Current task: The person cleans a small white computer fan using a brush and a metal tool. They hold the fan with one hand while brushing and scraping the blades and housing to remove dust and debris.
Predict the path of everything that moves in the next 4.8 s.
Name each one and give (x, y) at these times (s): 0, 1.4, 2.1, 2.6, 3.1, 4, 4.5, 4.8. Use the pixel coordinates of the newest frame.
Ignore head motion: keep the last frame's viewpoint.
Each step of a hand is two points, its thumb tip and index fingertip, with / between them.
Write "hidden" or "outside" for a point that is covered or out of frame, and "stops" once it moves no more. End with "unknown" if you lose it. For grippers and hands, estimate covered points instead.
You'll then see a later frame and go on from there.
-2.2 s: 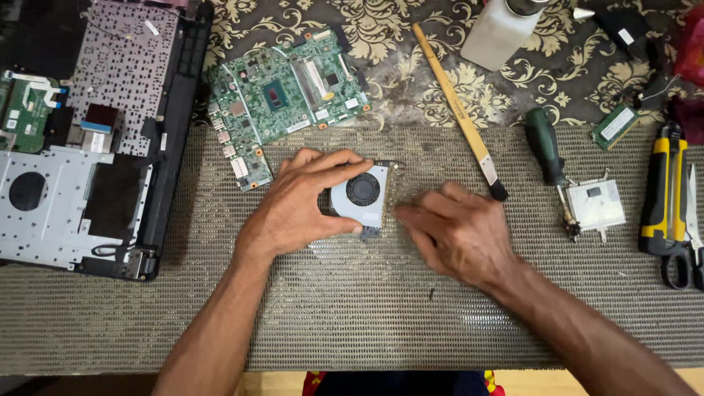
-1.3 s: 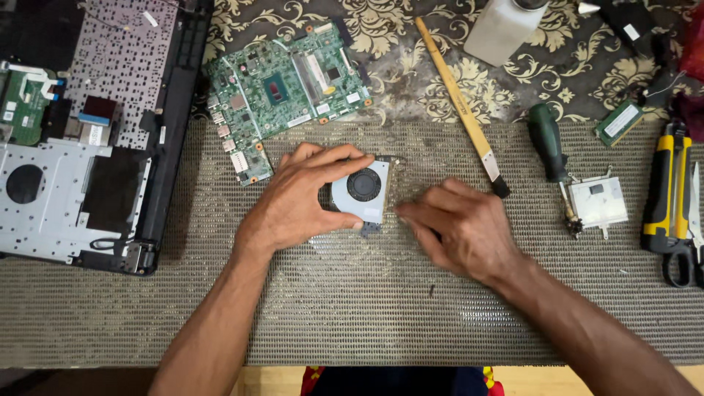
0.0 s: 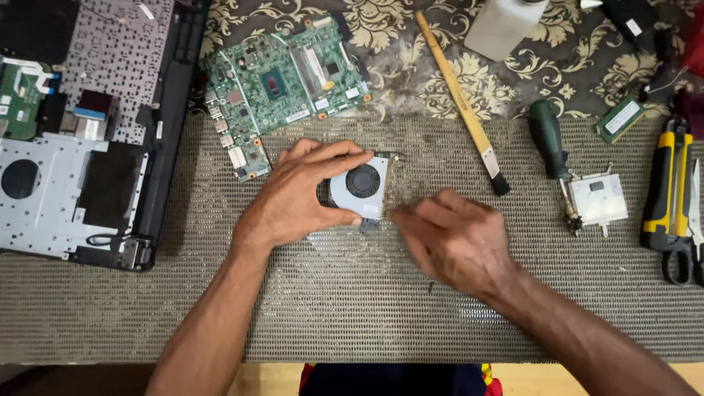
right hand: (408, 226)/(401, 223) (409, 222)/(400, 219) (407, 208)/(403, 204) (410, 223)/(401, 217) (404, 213)/(399, 211) (401, 216)/(400, 212) (401, 232)/(404, 234) (435, 211)/(431, 204)

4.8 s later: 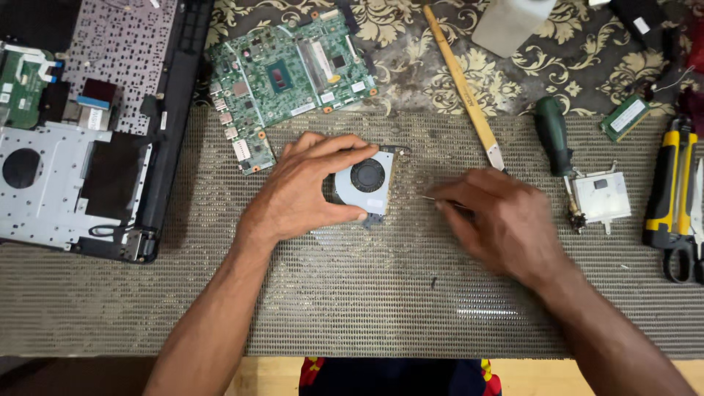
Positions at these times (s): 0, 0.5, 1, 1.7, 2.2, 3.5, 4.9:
metal tweezers: (453, 205) (543, 202) stops
right hand: (440, 206)/(435, 199) (432, 251)/(405, 209) (431, 220)/(392, 176) (398, 204)/(401, 198) (393, 177)/(403, 170) (397, 201)/(395, 196) (393, 206)/(394, 193)

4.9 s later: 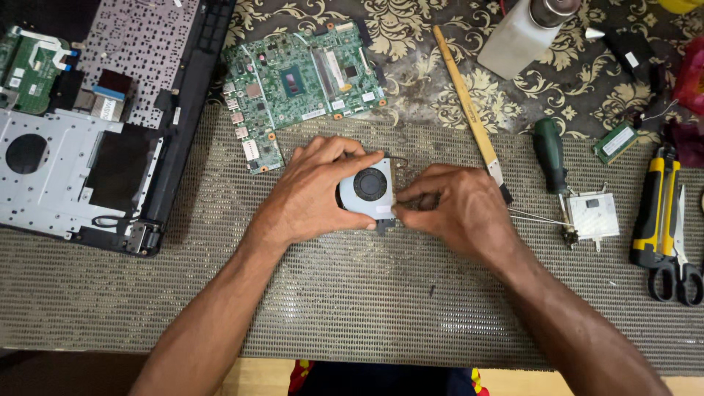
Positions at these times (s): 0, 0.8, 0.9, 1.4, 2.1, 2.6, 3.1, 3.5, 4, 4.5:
metal tweezers: (535, 217) (535, 217) (535, 217) (535, 217) (535, 217) (535, 217) (535, 217) (514, 210) (510, 194) (444, 136)
yellow and black utility knife: (656, 206) (656, 206) (656, 206) (656, 206) (673, 187) (617, 215) (669, 216) outside stops
left hand: (371, 233)/(378, 158) (370, 232)/(377, 158) (370, 232)/(379, 157) (365, 228)/(383, 157) (364, 227)/(380, 155) (359, 222)/(372, 156) (364, 224)/(381, 154) (366, 226)/(379, 153) (361, 229)/(376, 158) (372, 214)/(376, 151)
right hand: (397, 214)/(398, 201) (428, 189)/(421, 175) (438, 180)/(425, 170) (445, 203)/(431, 200) (659, 192)/(678, 168) (591, 191)/(576, 211) outside (511, 223)/(500, 197) (525, 203)/(499, 185) (441, 162)/(430, 154)

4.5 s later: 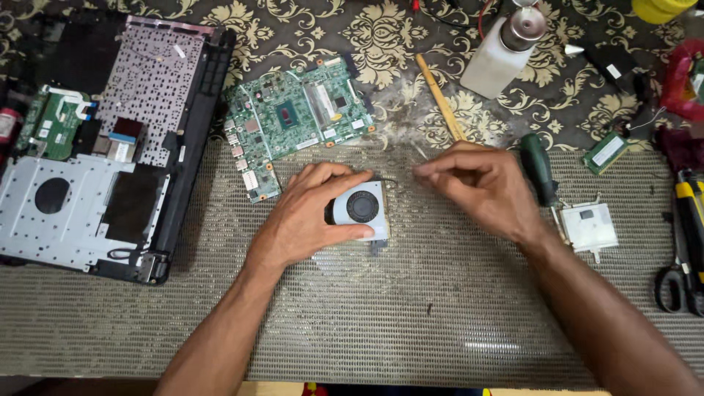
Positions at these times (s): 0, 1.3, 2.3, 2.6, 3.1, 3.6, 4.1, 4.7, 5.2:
metal tweezers: (429, 161) (457, 202) (469, 194) (473, 193) (460, 198) (451, 195) (449, 199) (446, 194) (446, 194)
left hand: (368, 236)/(369, 175) (372, 254)/(373, 182) (368, 256)/(372, 183) (369, 244)/(374, 181) (367, 251)/(372, 184) stops
right hand: (430, 183)/(419, 176) (416, 220)/(404, 216) (420, 212)/(416, 215) (420, 211)/(409, 211) (418, 214)/(405, 215) (422, 217)/(407, 210) (417, 220)/(406, 216) (475, 198)/(408, 214) (476, 195)/(410, 217)

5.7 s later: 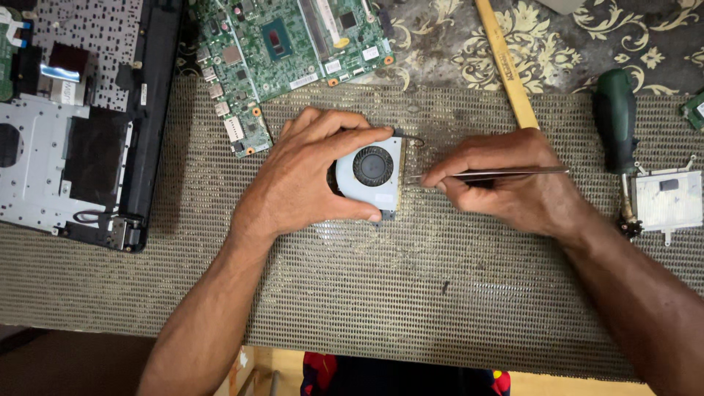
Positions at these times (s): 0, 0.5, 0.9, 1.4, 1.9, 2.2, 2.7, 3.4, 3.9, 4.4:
metal tweezers: (495, 173) (494, 177) (494, 167) (497, 172) (498, 163) (499, 161) (499, 169) (498, 168) (499, 157) (497, 168)
right hand: (491, 171)/(424, 186) (456, 188)/(423, 188) (472, 181)/(424, 172) (536, 166)/(431, 186) (439, 170)/(431, 164) (438, 165)/(429, 162) (541, 172)/(436, 181) (451, 179)/(429, 172) (439, 158)/(431, 154) (445, 182)/(431, 174)

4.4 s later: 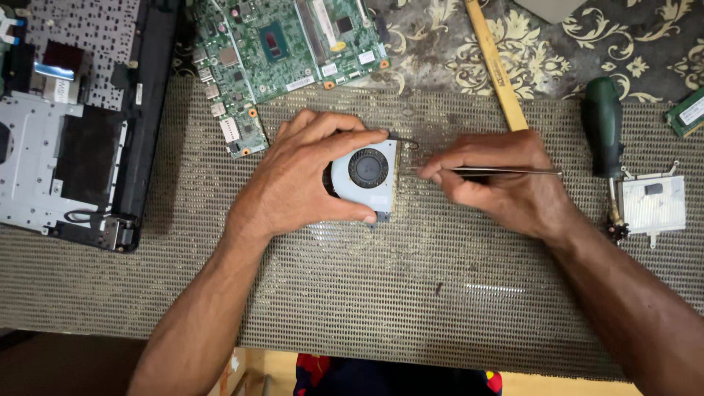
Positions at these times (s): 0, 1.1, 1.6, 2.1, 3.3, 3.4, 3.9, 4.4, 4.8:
right hand: (438, 184)/(425, 176) (441, 179)/(422, 177) (436, 171)/(424, 167) (441, 179)/(428, 167) (445, 191)/(421, 187) (548, 173)/(430, 180) (539, 180)/(425, 188) (529, 178)/(419, 192) (442, 204)/(418, 191)

